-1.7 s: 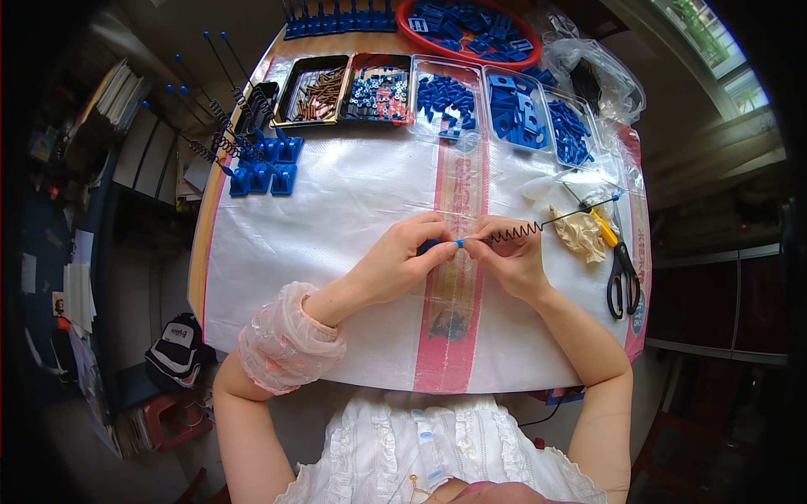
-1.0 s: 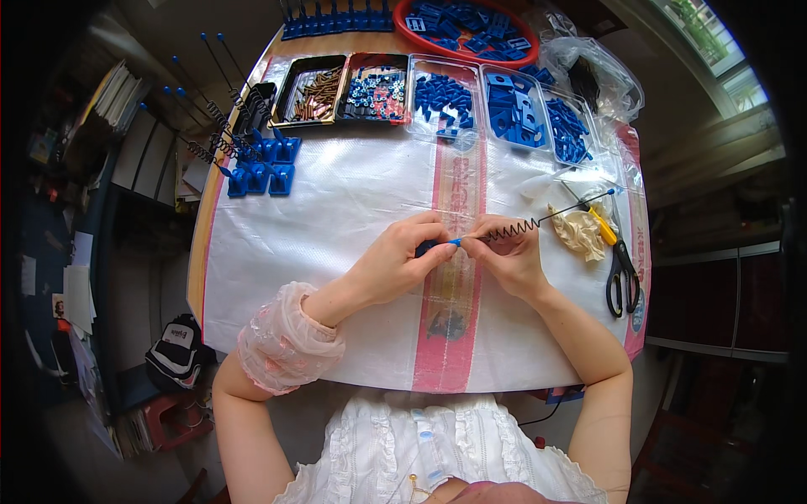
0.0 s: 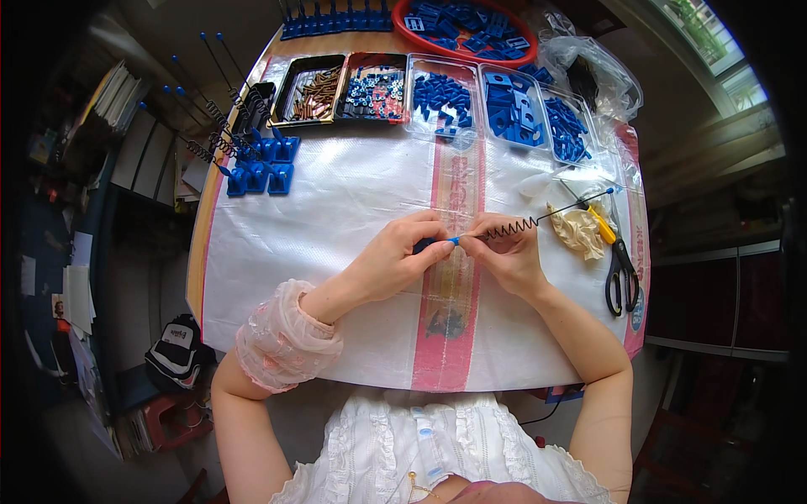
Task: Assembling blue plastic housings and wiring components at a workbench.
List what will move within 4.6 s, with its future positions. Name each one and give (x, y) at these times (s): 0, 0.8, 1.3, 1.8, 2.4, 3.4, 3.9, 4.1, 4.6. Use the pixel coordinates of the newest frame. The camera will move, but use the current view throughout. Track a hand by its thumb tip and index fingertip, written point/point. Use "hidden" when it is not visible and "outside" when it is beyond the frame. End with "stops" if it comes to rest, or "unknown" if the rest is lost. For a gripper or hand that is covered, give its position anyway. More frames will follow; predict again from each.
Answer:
left hand: (453, 248)/(441, 253) (445, 256)/(444, 255) (439, 261)/(442, 256) (451, 250)/(445, 258) stops

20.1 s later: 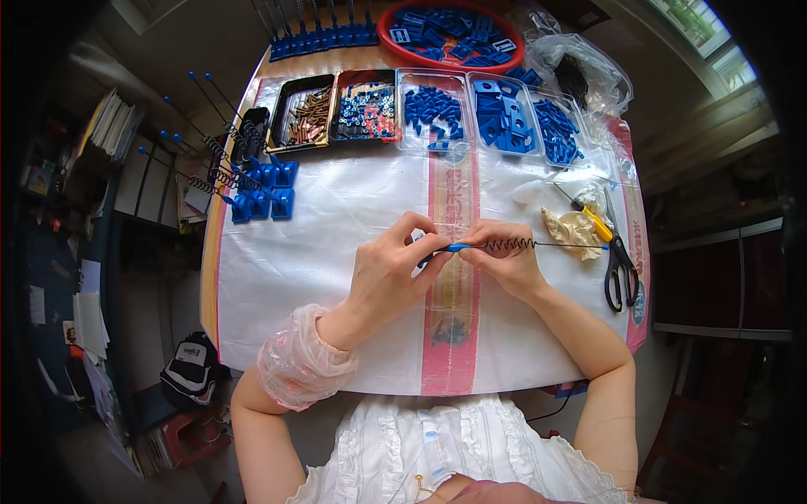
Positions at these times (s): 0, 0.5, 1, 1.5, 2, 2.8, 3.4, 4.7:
black coiled antenna with blue base and tip: (503, 244) (502, 250) (503, 255) (502, 261) (502, 261) (503, 251) (505, 238) (497, 247)
left hand: (441, 253)/(446, 243) (446, 255)/(443, 246) (443, 255)/(446, 246) (441, 258)/(443, 251) (439, 260)/(443, 250) (448, 261)/(449, 225) (396, 211)/(404, 226) (445, 262)/(439, 251)

